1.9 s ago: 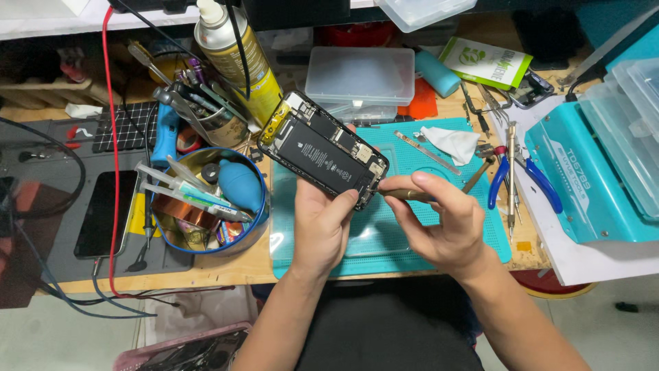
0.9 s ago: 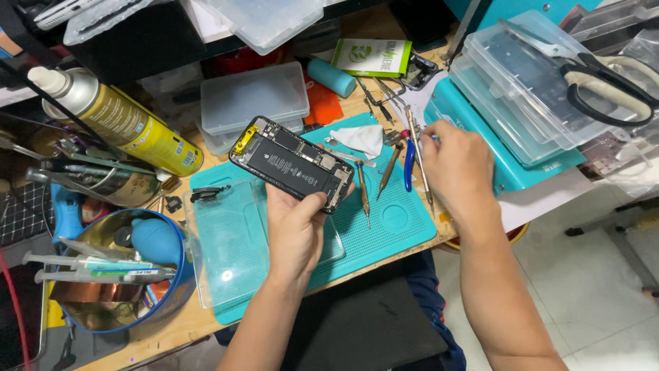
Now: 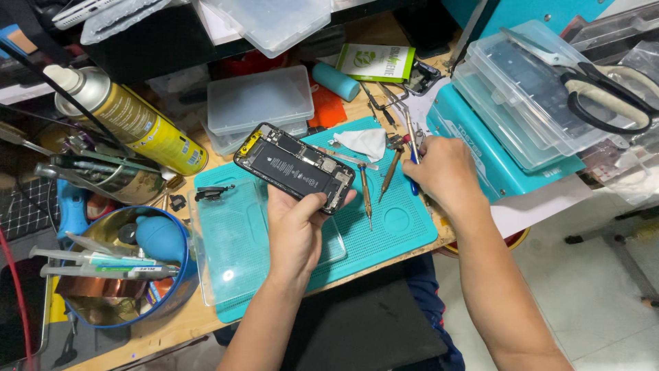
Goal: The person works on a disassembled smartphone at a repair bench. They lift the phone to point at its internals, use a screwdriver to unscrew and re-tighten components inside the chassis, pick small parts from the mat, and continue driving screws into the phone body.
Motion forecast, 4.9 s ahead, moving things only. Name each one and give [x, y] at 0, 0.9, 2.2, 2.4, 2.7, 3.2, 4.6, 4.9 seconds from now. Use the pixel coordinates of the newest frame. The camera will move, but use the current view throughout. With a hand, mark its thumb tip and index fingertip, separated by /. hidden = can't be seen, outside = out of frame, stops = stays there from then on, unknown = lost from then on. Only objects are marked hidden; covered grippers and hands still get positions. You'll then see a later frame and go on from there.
opened smartphone: [295, 168] [298, 172] [279, 169] [271, 168] [247, 173] [223, 184] [240, 182] [239, 180]
silver screwdriver with red cap: [411, 146] [411, 146] [417, 152] [425, 148] [390, 148] [316, 168] [287, 208] [285, 206]
blue-handled cutting pliers: [417, 160] [406, 138] [401, 141] stops
long slim metal tool: [417, 153] [422, 112] [401, 143] stops
left hand: [323, 194]/[306, 158] [324, 199]/[307, 162] [312, 196]/[290, 158] [307, 191]/[287, 157] [284, 193]/[272, 161] [266, 207]/[250, 174] [282, 207]/[276, 187] [281, 207]/[276, 189]
right hand: [404, 164]/[423, 156] [423, 111]/[423, 103] [422, 161]/[436, 156] [433, 153]/[443, 136] [405, 136]/[390, 129] [337, 178]/[339, 131] [303, 210]/[298, 198] [302, 212]/[296, 196]

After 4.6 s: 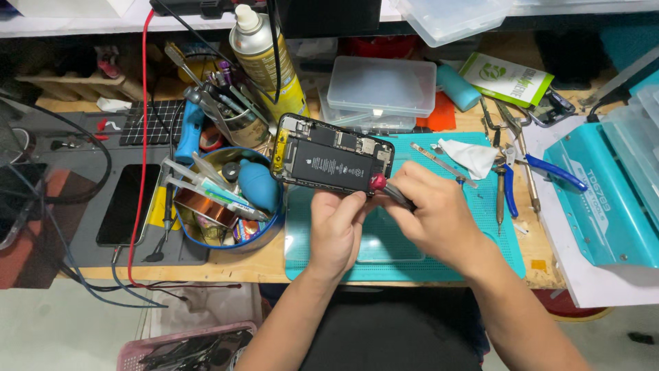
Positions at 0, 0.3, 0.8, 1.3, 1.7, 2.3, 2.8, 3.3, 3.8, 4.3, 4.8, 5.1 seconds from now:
opened smartphone: [333, 157] [332, 155] [332, 153] [298, 148] [273, 154] [255, 158] [328, 165] [332, 160] [332, 160] [329, 161] [369, 188] [376, 190]
silver screwdriver with red cap: [396, 196] [390, 194] [387, 185] [448, 145] [399, 144] [389, 143] [468, 161] [436, 194] [426, 196] [424, 190] [490, 159] [482, 161]
left hand: [362, 193]/[364, 173] [361, 192]/[363, 174] [359, 192]/[361, 170] [328, 181]/[327, 153] [306, 186]/[301, 157] [288, 178]/[284, 155] [363, 184]/[365, 169] [372, 181]/[378, 164] [372, 183]/[377, 168] [370, 183]/[375, 166] [379, 198]/[393, 195] [398, 200]/[408, 197]
right hand: [383, 203]/[384, 190] [380, 204]/[380, 187] [376, 195]/[387, 187] [421, 157]/[421, 145] [392, 160]/[393, 152] [383, 153]/[390, 156] [455, 163]/[468, 143] [421, 199]/[459, 171] [412, 197]/[442, 177] [406, 193]/[442, 167] [483, 154]/[549, 118] [478, 154]/[530, 117]

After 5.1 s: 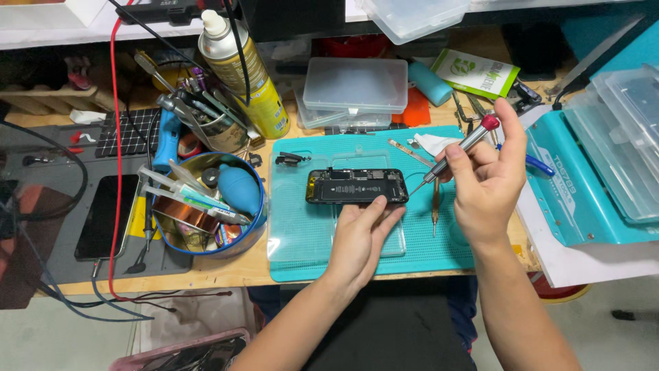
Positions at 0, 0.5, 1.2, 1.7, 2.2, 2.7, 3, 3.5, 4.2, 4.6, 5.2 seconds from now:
silver screwdriver with red cap: [457, 153] [444, 153] [401, 189] [398, 192] [394, 198] [395, 196] [394, 199] [416, 179] [402, 167] [398, 163] [390, 150]
left hand: [380, 196]/[390, 192] [364, 208]/[391, 217] [371, 194]/[374, 181] [368, 196]/[371, 182] [367, 201]/[368, 187] [363, 198]/[367, 181] [365, 201]/[368, 187] [369, 206]/[373, 194] [374, 200]/[377, 191] [381, 203]/[383, 186] [379, 198]/[364, 169]
right hand: [452, 146]/[499, 107] [444, 148]/[471, 118] [408, 194]/[417, 179] [406, 194]/[402, 178] [407, 197]/[402, 200] [392, 207]/[397, 193] [395, 205]/[397, 200] [414, 184]/[424, 160] [381, 179]/[403, 105] [381, 178]/[385, 125] [380, 180]/[414, 86]

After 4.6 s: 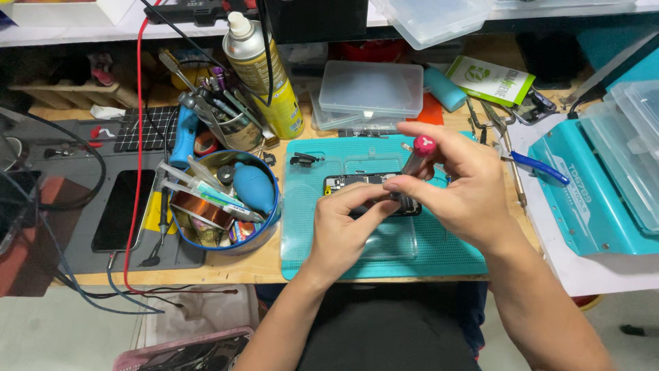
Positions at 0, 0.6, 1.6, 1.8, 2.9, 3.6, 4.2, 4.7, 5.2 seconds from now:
silver screwdriver with red cap: [412, 167] [404, 153] [411, 160] [411, 161] [393, 180] [394, 192] [398, 174] [406, 168] [407, 161]
left hand: [393, 206]/[395, 189] [391, 201]/[377, 172] [391, 193]/[384, 179] [389, 193]/[384, 178] [387, 192]/[380, 177] [383, 199]/[382, 181] [375, 194]/[368, 180] [387, 196]/[384, 183] [394, 201]/[389, 184]
right hand: [394, 181]/[400, 128] [393, 183]/[431, 91] [400, 176]/[433, 112] [399, 175]/[434, 114] [409, 181]/[425, 167] [408, 195]/[396, 185] [413, 167]/[412, 159] [394, 176]/[407, 125] [402, 167]/[427, 102]

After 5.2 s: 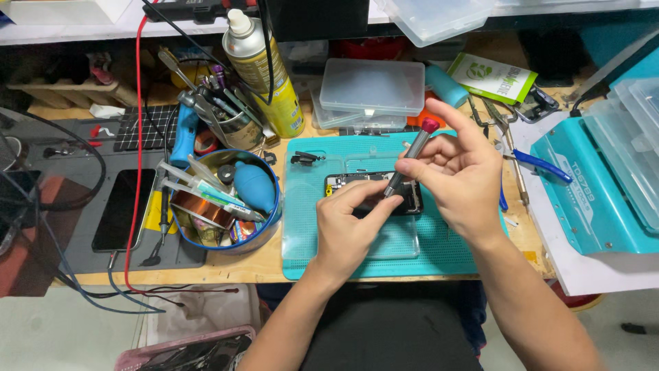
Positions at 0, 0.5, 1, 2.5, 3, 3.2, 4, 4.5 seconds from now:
opened smartphone: [373, 195] [373, 195] [373, 195] [376, 148] [329, 142] [327, 145] [342, 154] [337, 156]
silver screwdriver with red cap: [409, 160] [415, 169] [412, 163] [451, 153] [441, 177] [481, 159] [444, 185] [427, 203]
left hand: [396, 199]/[390, 182] [396, 195]/[388, 186] [399, 195]/[390, 181] [371, 181]/[316, 109] [347, 135]/[341, 108] [321, 123]/[351, 115] [295, 133]/[364, 124] [290, 137]/[362, 129]
right hand: [403, 165]/[429, 100] [403, 168]/[414, 150] [406, 172]/[423, 113] [429, 154]/[427, 156] [453, 154]/[425, 164] [487, 142]/[466, 146] [438, 189]/[448, 172] [418, 197]/[427, 191]

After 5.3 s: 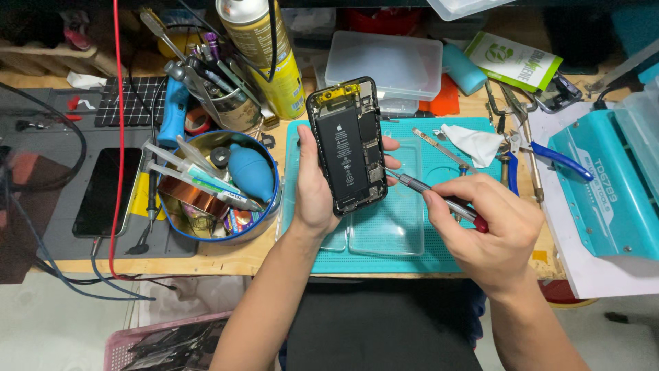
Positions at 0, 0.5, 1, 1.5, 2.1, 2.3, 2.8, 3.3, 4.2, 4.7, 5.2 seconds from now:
opened smartphone: [347, 145] [335, 141] [335, 140] [334, 141] [324, 139] [325, 139] [325, 139] [326, 139] [334, 139] [328, 142] [328, 143]
silver screwdriver with red cap: [438, 198] [436, 217] [436, 217] [420, 210] [412, 199] [412, 201] [417, 199] [419, 194] [437, 160] [417, 183] [413, 185]
left hand: [296, 126]/[378, 124] [282, 120]/[356, 110] [282, 119]/[356, 109] [284, 128]/[356, 116] [281, 130]/[344, 115] [279, 131]/[345, 117] [280, 131]/[347, 117] [282, 132]/[347, 118] [290, 132]/[352, 112] [280, 134]/[343, 113] [279, 134]/[346, 115]
right hand: [429, 193]/[440, 189] [428, 212]/[440, 208] [427, 212]/[438, 208] [405, 212]/[420, 202] [395, 213]/[402, 180] [403, 206]/[401, 193] [406, 201]/[409, 181] [409, 199]/[414, 176] [415, 173]/[475, 132] [395, 194]/[454, 158] [392, 194]/[444, 161]

